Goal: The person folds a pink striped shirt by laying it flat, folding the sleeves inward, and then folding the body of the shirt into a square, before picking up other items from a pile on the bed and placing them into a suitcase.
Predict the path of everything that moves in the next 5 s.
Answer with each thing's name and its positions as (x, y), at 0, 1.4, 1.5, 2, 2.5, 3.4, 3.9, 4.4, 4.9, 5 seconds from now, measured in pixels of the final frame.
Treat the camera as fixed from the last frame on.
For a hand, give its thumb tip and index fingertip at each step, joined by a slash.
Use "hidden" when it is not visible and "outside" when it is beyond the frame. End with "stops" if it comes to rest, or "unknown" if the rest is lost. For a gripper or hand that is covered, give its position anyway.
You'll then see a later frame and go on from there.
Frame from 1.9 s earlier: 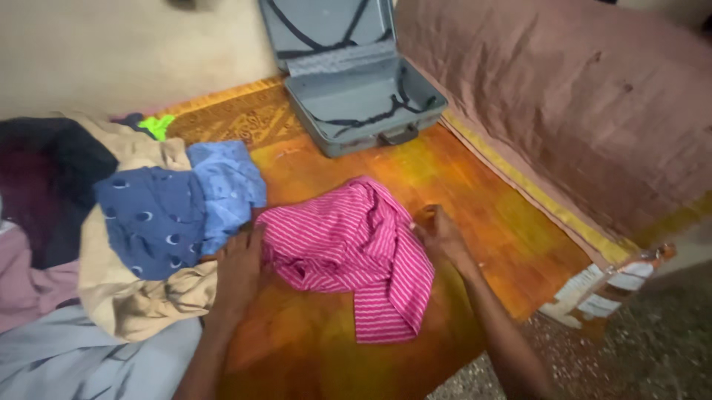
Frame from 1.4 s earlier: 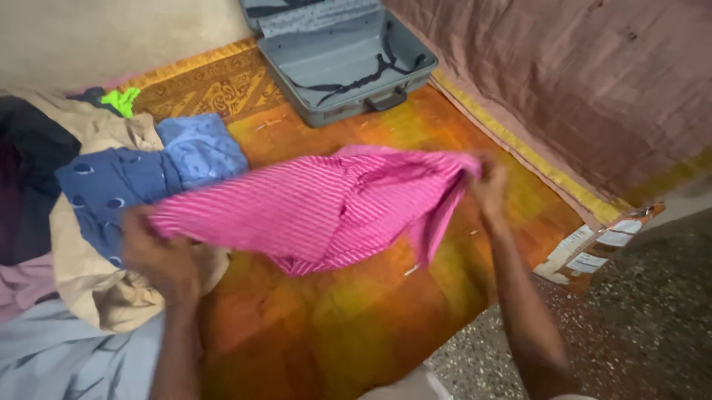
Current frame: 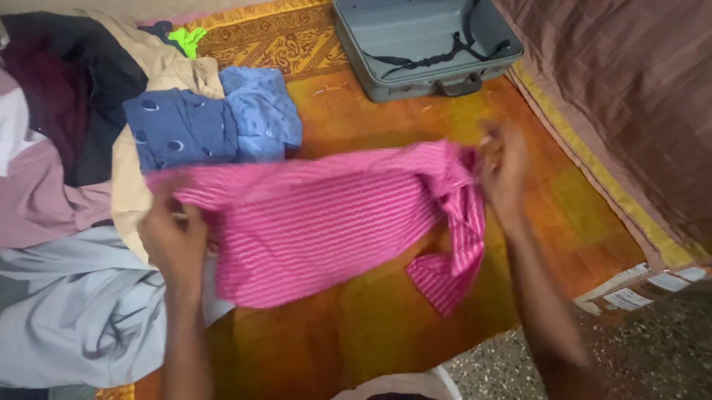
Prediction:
pink striped shirt: (323, 220) (340, 239) (335, 233) (313, 233) (331, 235) (321, 247) (336, 249) (341, 263) (347, 254) (349, 255)
left hand: (190, 203)/(187, 182) (196, 295)/(178, 295) (220, 317)/(209, 319) (385, 307)/(383, 276) (363, 253)/(350, 228) (399, 330)/(404, 323) (355, 279)/(357, 269) (227, 324)/(210, 331) (204, 325)/(215, 320) (227, 329)/(239, 337)
right hand: (489, 135)/(489, 116) (479, 209)/(482, 199) (499, 225)/(501, 213) (468, 233)/(473, 217) (503, 206)/(511, 195) (641, 247)/(643, 241) (509, 214)/(523, 174) (474, 236)/(483, 216) (491, 219)/(496, 215) (490, 221)/(495, 217)

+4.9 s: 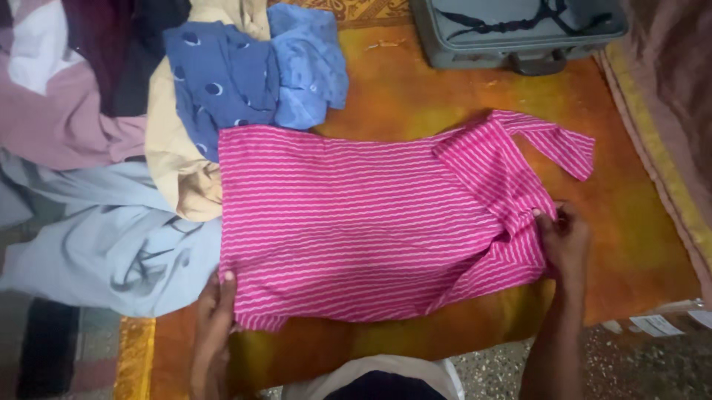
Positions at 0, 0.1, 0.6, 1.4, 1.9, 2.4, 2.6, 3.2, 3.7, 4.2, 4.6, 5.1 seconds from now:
pink striped shirt: (373, 228) (374, 228) (371, 234) (376, 227) (357, 231) (360, 235) (358, 229) (357, 238) (347, 229) (375, 236) (374, 242) (379, 205)
left hand: (222, 278)/(234, 272) (244, 284)/(255, 290) (252, 314)/(248, 294) (236, 321)/(234, 307) (232, 261)/(216, 260) (306, 160)/(306, 145) (344, 162)/(347, 135) (382, 175)/(383, 148) (467, 203)/(467, 200) (426, 103)/(426, 96) (418, 133)/(414, 121) (417, 82)/(415, 80)
right hand: (537, 212)/(543, 209) (534, 214)/(542, 210) (537, 226)/(539, 222) (540, 235)/(542, 230) (506, 273)/(490, 262) (503, 143)/(509, 146) (451, 129)/(460, 122) (489, 270)/(503, 247) (490, 275)/(510, 253) (549, 324)/(542, 304) (528, 234)/(540, 217) (552, 174)/(551, 175)

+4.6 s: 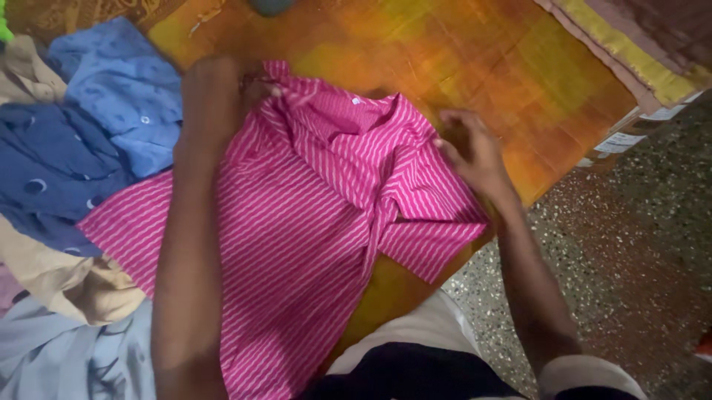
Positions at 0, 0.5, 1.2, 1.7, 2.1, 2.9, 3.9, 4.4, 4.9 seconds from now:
pink striped shirt: (284, 228) (277, 185) (321, 9) outside outside (313, 166) (302, 135) (302, 135) (275, 96)
dark blue garment with circle pattern: (53, 167) (53, 167) (53, 167) (53, 167) (53, 167) (53, 167) (29, 122) (96, 154) (96, 154)
light blue patterned garment: (120, 94) (120, 94) (120, 94) (120, 94) (120, 94) (120, 94) (94, 36) (132, 72) (132, 72)
beige garment: (67, 283) (67, 283) (67, 283) (67, 283) (67, 283) (67, 283) (42, 204) (115, 185) (115, 185)
pale grey-blue garment: (72, 358) (72, 358) (72, 358) (72, 358) (72, 358) (72, 358) outside (105, 132) (105, 132)
left hand: (274, 90)/(263, 79) (224, 37)/(223, 35) unknown
right hand: (438, 142)/(443, 118) (440, 67)/(440, 67) outside outside unknown

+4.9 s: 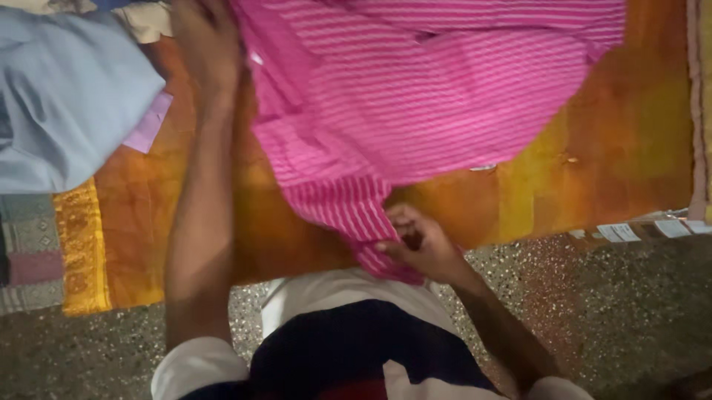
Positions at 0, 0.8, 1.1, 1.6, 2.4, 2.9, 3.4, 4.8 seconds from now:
pink striped shirt: (417, 94) (404, 96) (425, 96) (423, 83) (424, 110) (434, 124) (446, 115) (450, 132)
left hand: outside (450, 188)/(451, 165) (406, 161)/(405, 169) (466, 128)/(481, 87) (516, 168)/(518, 159) (550, 39)/(553, 22) (571, 5)/outside (526, 53)/(555, 20)
right hand: (379, 251)/(379, 228) (530, 137)/(566, 123) (447, 153)/(479, 106) (511, 149)/(516, 121) (634, 136)/(689, 110) (611, 201)/(629, 191) (649, 201)/(660, 189) (634, 223)/(674, 219)

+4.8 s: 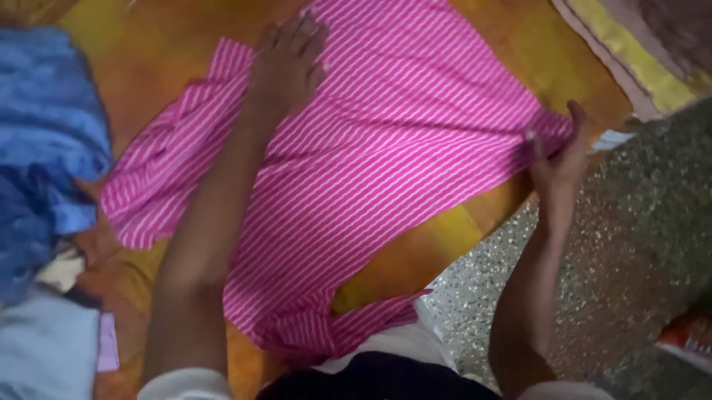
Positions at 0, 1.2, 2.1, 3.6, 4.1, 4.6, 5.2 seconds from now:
pink striped shirt: (334, 156) (338, 147) (312, 155) (286, 179) stops
left hand: (330, 65)/(329, 25) (170, 171)/(127, 139) (150, 218)/(137, 210) (188, 138)/(155, 104) (232, 204)/(193, 173) (315, 314)/(308, 286) (303, 299)/(294, 278)
right hand: (532, 134)/(562, 109) (480, 178)/(529, 135) (309, 294)/(290, 273) (288, 57)/(273, 18) unknown

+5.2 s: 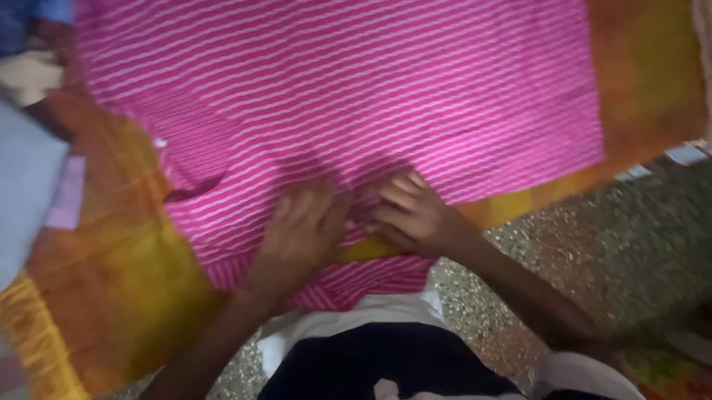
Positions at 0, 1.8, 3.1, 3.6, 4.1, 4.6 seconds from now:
left hand: (340, 215)/(340, 190) (163, 21)/outside (210, 268)/(224, 249) (255, 283)/(259, 285) (252, 312)/(241, 282) (245, 298)/(253, 281)
right hand: (359, 233)/(351, 210) outside (361, 264)/(350, 242) (346, 285)/(330, 267) (345, 303)/(324, 267) (348, 347)/(309, 287)

